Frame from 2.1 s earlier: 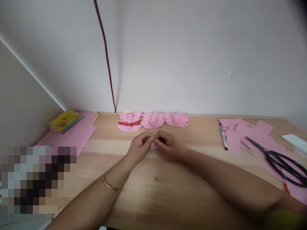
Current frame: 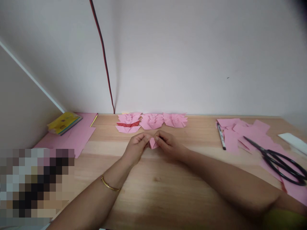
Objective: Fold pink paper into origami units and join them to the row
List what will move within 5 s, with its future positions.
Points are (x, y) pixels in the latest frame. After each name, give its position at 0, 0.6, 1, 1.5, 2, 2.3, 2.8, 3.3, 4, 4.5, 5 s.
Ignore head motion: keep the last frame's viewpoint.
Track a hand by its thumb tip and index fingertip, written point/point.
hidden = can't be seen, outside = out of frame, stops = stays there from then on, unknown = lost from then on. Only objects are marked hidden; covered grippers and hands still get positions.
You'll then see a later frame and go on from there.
right hand: (156, 138)/(159, 144) (156, 138)/(159, 144) (155, 144)/(155, 140) (156, 146)/(155, 140) (156, 146)/(155, 139) (157, 147)/(155, 140) (155, 146)/(156, 141) (155, 142)/(155, 142) (155, 141)/(154, 141) (156, 140)/(157, 141) (156, 139)/(158, 139)

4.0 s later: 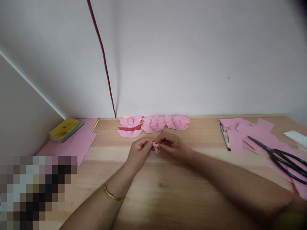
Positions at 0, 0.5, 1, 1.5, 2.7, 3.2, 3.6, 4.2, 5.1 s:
left hand: (155, 141)/(157, 145) (158, 145)/(158, 142) (155, 145)/(157, 144) (156, 144)/(155, 145) (158, 144)/(156, 141) (158, 143)/(157, 149) (158, 143)/(157, 151) (159, 145)/(157, 151) (158, 144)/(158, 149)

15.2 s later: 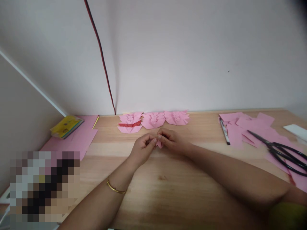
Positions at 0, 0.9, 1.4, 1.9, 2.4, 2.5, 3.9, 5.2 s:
left hand: (158, 140)/(158, 145) (158, 140)/(158, 146) (158, 141)/(158, 146) (157, 140)/(156, 145) (154, 137)/(153, 142) (156, 138)/(155, 142) (156, 140)/(158, 138) (157, 143)/(157, 144)

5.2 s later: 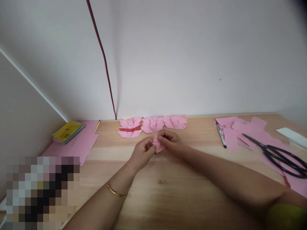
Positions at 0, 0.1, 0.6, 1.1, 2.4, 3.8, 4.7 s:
small pink origami piece: (158, 144) (158, 144) (154, 143) (153, 140) (155, 147) (154, 143) (149, 134)
left hand: (156, 147)/(156, 148) (159, 147)/(158, 145) (158, 144)/(156, 140) (153, 142)/(151, 140) (154, 142)/(156, 138) (150, 138)/(146, 138) (142, 134)/(136, 132)
right hand: (158, 138)/(160, 142) (158, 138)/(160, 142) (156, 145)/(157, 142) (162, 133)/(163, 135) (158, 144)/(159, 145) (158, 143)/(156, 136) (162, 135)/(161, 131)

